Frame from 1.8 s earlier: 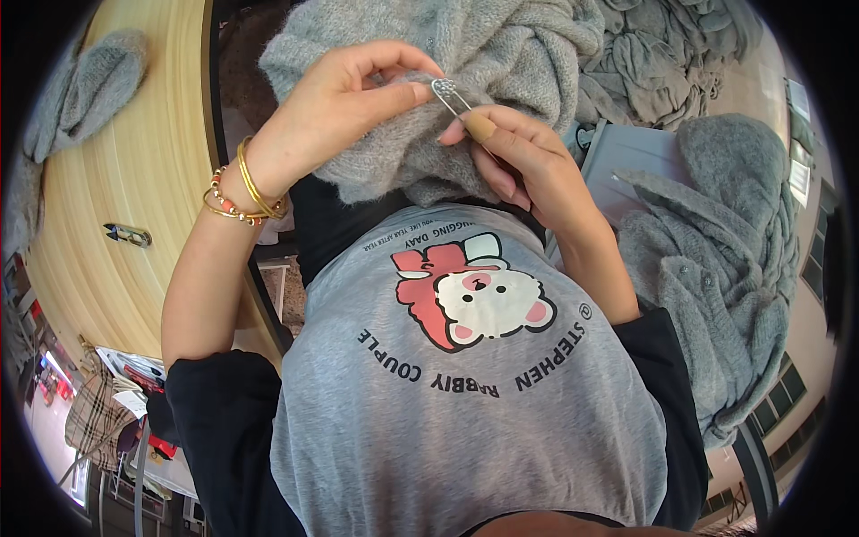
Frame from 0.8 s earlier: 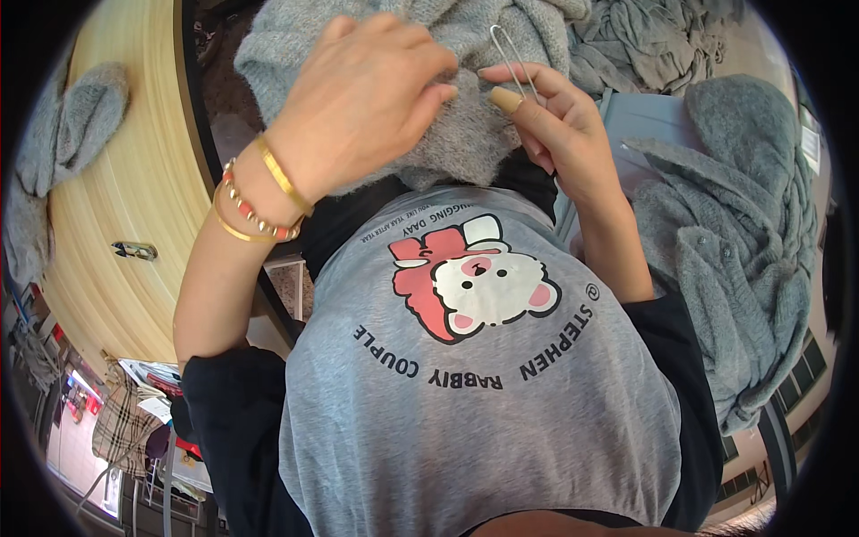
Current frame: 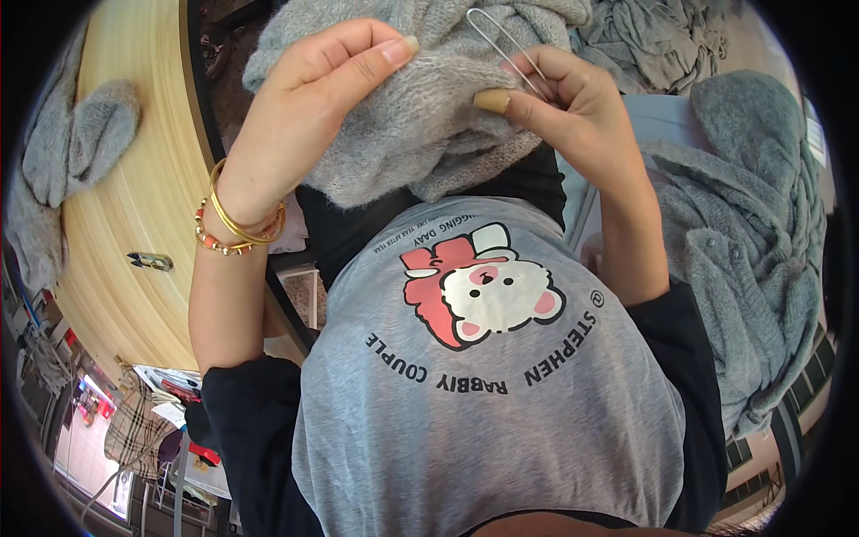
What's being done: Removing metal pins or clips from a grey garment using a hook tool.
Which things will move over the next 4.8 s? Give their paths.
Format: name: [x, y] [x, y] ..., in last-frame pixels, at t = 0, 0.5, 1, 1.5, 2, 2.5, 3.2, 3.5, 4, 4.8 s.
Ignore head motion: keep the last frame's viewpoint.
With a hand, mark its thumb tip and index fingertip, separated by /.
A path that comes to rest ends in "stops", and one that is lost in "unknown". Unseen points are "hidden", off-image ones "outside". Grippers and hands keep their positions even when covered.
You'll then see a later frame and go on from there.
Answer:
grey knit cardigan: [429, 91] [433, 90] [431, 92] [445, 39] [419, 73] [422, 77] [440, 79] [437, 76] [422, 61] [417, 62]
wire loop hook tool: [523, 67] [470, 104] [468, 105] [458, 90] [449, 72] [460, 78] [471, 78] [479, 74] [457, 45] [442, 59]
left hand: [387, 51]/[401, 58] [404, 46]/[413, 47] [414, 47]/[414, 48] [440, 90]/[437, 78] [375, 59]/[372, 34] [400, 64]/[386, 44] [431, 68]/[410, 43] [431, 50]/[401, 35] [392, 36]/[388, 7] [392, 31]/[397, 15]
right hand: [505, 99]/[494, 73] [489, 115]/[461, 142] [485, 112]/[461, 142] [482, 97]/[449, 119] [467, 81]/[442, 97] [480, 92]/[453, 105] [490, 90]/[464, 105] [498, 86]/[472, 100] [481, 48]/[455, 70] [466, 55]/[446, 82]

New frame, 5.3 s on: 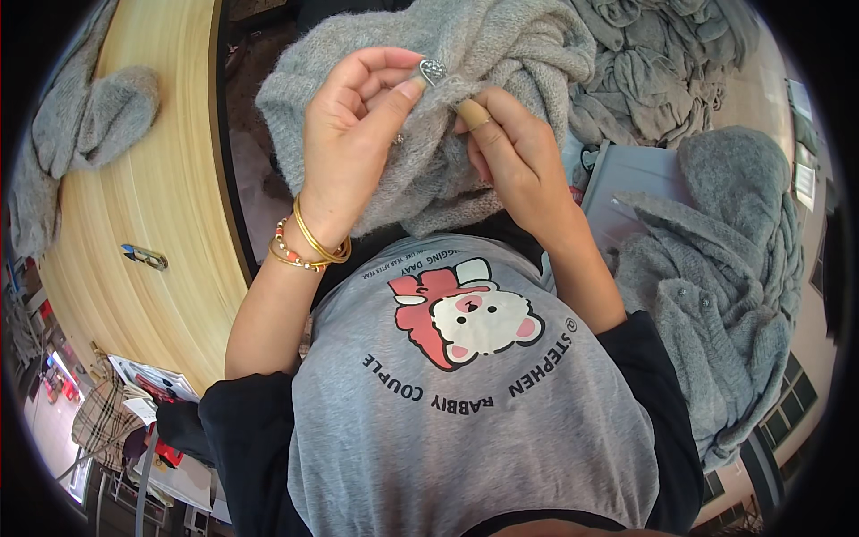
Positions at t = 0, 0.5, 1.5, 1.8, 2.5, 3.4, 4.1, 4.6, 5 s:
grey knit cardigan: [432, 114] [438, 119] [432, 131] [432, 132] [431, 135] [437, 145] [442, 153] [444, 156] [446, 161]
wire loop hook tool: [454, 103] [454, 98] [464, 117] [463, 115] [471, 124] [476, 121] stops
left hand: [413, 81]/[417, 55] [420, 91]/[422, 54] [432, 95]/[443, 62] [423, 91]/[431, 58] [421, 104]/[446, 77] [437, 123]/[463, 92] [455, 122]/[459, 106] [459, 127]/[470, 113] [457, 124]/[465, 111]
right hand: [473, 113]/[464, 128] [476, 108]/[459, 135] [482, 106]/[461, 144] [481, 112]/[464, 149] [487, 117]/[479, 153] [496, 127]/[487, 154] [503, 122]/[512, 170] [497, 123]/[515, 171] [499, 130]/[509, 172]

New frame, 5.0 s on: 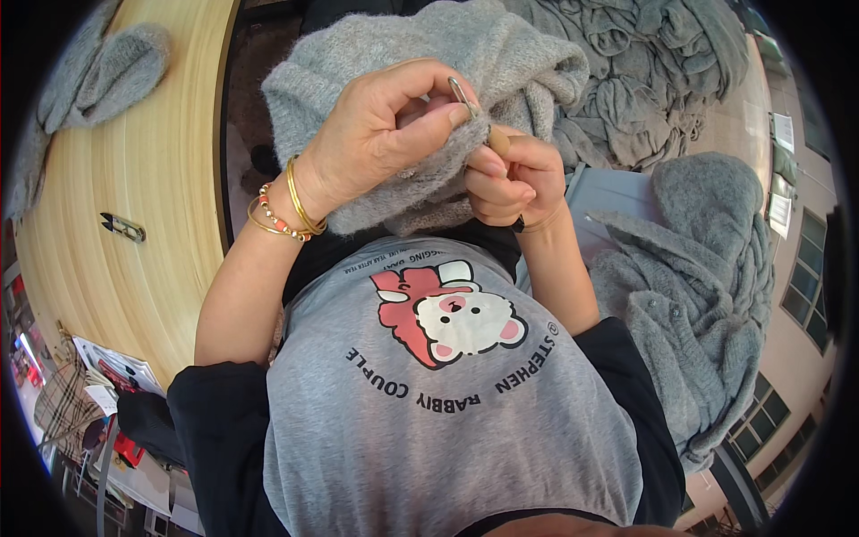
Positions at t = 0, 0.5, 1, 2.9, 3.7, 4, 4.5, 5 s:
grey knit cardigan: [443, 154] [441, 140] [419, 123] [427, 123] [472, 96] [473, 106] [445, 143] [451, 160]
wire loop hook tool: [478, 124] [475, 143] [448, 124] [444, 125] [491, 165] [486, 167] stops
left hand: [458, 120]/[465, 110] [435, 122]/[435, 92] [394, 104]/[386, 95] [416, 106]/[424, 81] [463, 163]/[456, 137] [459, 161]/[465, 151] [439, 119]/[431, 105] [449, 140]/[440, 122]
right hand: [493, 131]/[501, 169] [493, 146]/[465, 170] [462, 127]/[433, 149] [461, 127]/[443, 156] [503, 179]/[473, 173] [491, 182]/[468, 179] [495, 174]/[467, 148] [498, 174]/[466, 150]

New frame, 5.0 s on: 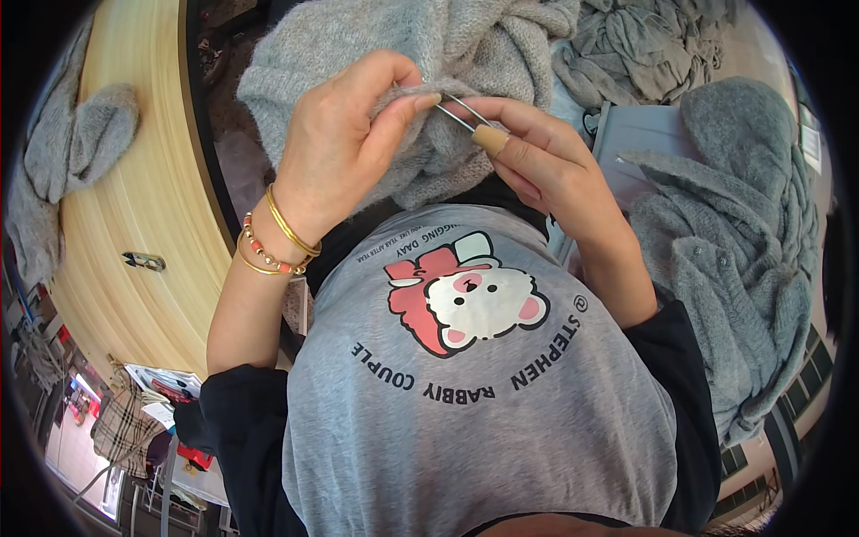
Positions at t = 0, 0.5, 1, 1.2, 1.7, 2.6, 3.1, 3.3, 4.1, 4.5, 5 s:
grey knit cardigan: [432, 124] [409, 113] [404, 113] [434, 58] [417, 114] [456, 72] [451, 76] [452, 78] [448, 77] [410, 119] [409, 115]
wire loop hook tool: [470, 118] [457, 122] [479, 117] [478, 123] [467, 125] [470, 135] [460, 123] [461, 125] [453, 116] [451, 117] [460, 110]
left hand: [424, 102]/[409, 86] [402, 66]/[401, 66] [414, 75]/[411, 73] [439, 114]/[431, 99] [405, 76]/[417, 64] [426, 108]/[426, 91] [422, 108]/[415, 92] [419, 103]/[415, 91] [422, 96]/[412, 82] [408, 77]/[406, 74] [411, 72]/[405, 63]
right hand: [488, 129]/[451, 109] [486, 149]/[459, 105] [505, 136]/[466, 115] [497, 134]/[457, 115] [481, 146]/[449, 116] [470, 161]/[449, 112] [475, 140]/[442, 115] [474, 143]/[439, 120] [468, 134]/[440, 106] [464, 134]/[435, 110] [475, 131]/[452, 89]

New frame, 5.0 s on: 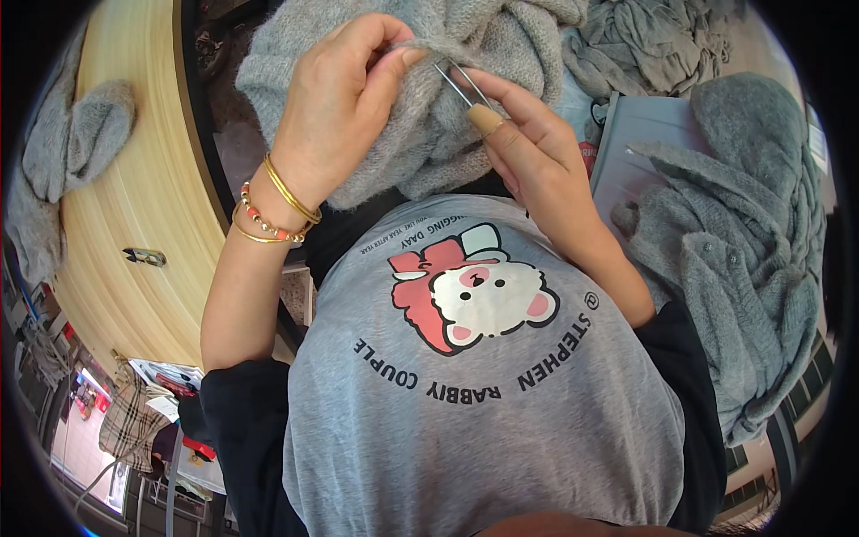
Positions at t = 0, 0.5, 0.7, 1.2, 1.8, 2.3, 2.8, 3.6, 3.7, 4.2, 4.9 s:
grey knit cardigan: [416, 101] [416, 100] [418, 97] [420, 109] [408, 102] [415, 113] [418, 112] [459, 98] [480, 100] [431, 91] [393, 74]
wire loop hook tool: [470, 97] [467, 96] [473, 97] [495, 107] [475, 109] [445, 81] [440, 66] [517, 89] [532, 90] [477, 113] [418, 112]
left hand: [418, 56]/[412, 47] [409, 36]/[399, 44] [403, 41]/[394, 47] [428, 76]/[419, 76] [413, 68]/[413, 76] [425, 71]/[436, 80] [425, 75]/[432, 83] [453, 56]/[448, 28] [464, 90]/[461, 73] [427, 74]/[422, 74] [345, 48]/[360, 59]
right hand: [486, 118]/[461, 74] [493, 117]/[459, 79] [498, 116]/[460, 84] [526, 115]/[474, 96] [509, 138]/[478, 89] [469, 99]/[440, 110] [474, 91]/[461, 87] [536, 111]/[505, 113] [547, 110]/[516, 111] [469, 119]/[457, 93] [460, 146]/[436, 145]

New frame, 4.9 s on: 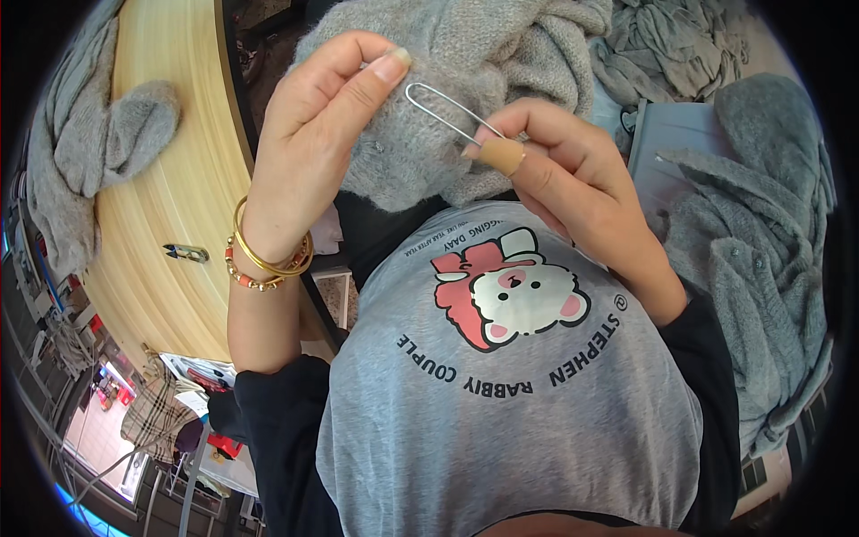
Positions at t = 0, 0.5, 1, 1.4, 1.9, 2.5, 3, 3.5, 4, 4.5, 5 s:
grey knit cardigan: [443, 87] [437, 105] [440, 103] [453, 103] [456, 107] [461, 63] [470, 91] [469, 79] [483, 66] [477, 71] [484, 84]
wire loop hook tool: [467, 124] [505, 64] [503, 77] [520, 73] [502, 115] [495, 97] [537, 109] [529, 114] [531, 50] [504, 67] [513, 66]
left hand: [399, 63]/[411, 73] [379, 55]/[405, 52] [394, 39]/[407, 53] [431, 36]/[441, 55] [454, 41]/[453, 66] [488, 117]/[496, 103] [464, 61]/[430, 84] [466, 18]/[474, 24] [457, 18]/[462, 3] [460, 41]/[470, 23] [478, 52]/[478, 24]
right hand: [507, 155]/[484, 154] [507, 107]/[477, 75] [485, 116]/[471, 108] [509, 116]/[492, 92] [520, 133]/[492, 137] [543, 114]/[499, 137] [572, 136]/[534, 138] [555, 133]/[530, 146] [561, 69]/[531, 85] [532, 72]/[512, 98] [543, 79]/[516, 100]

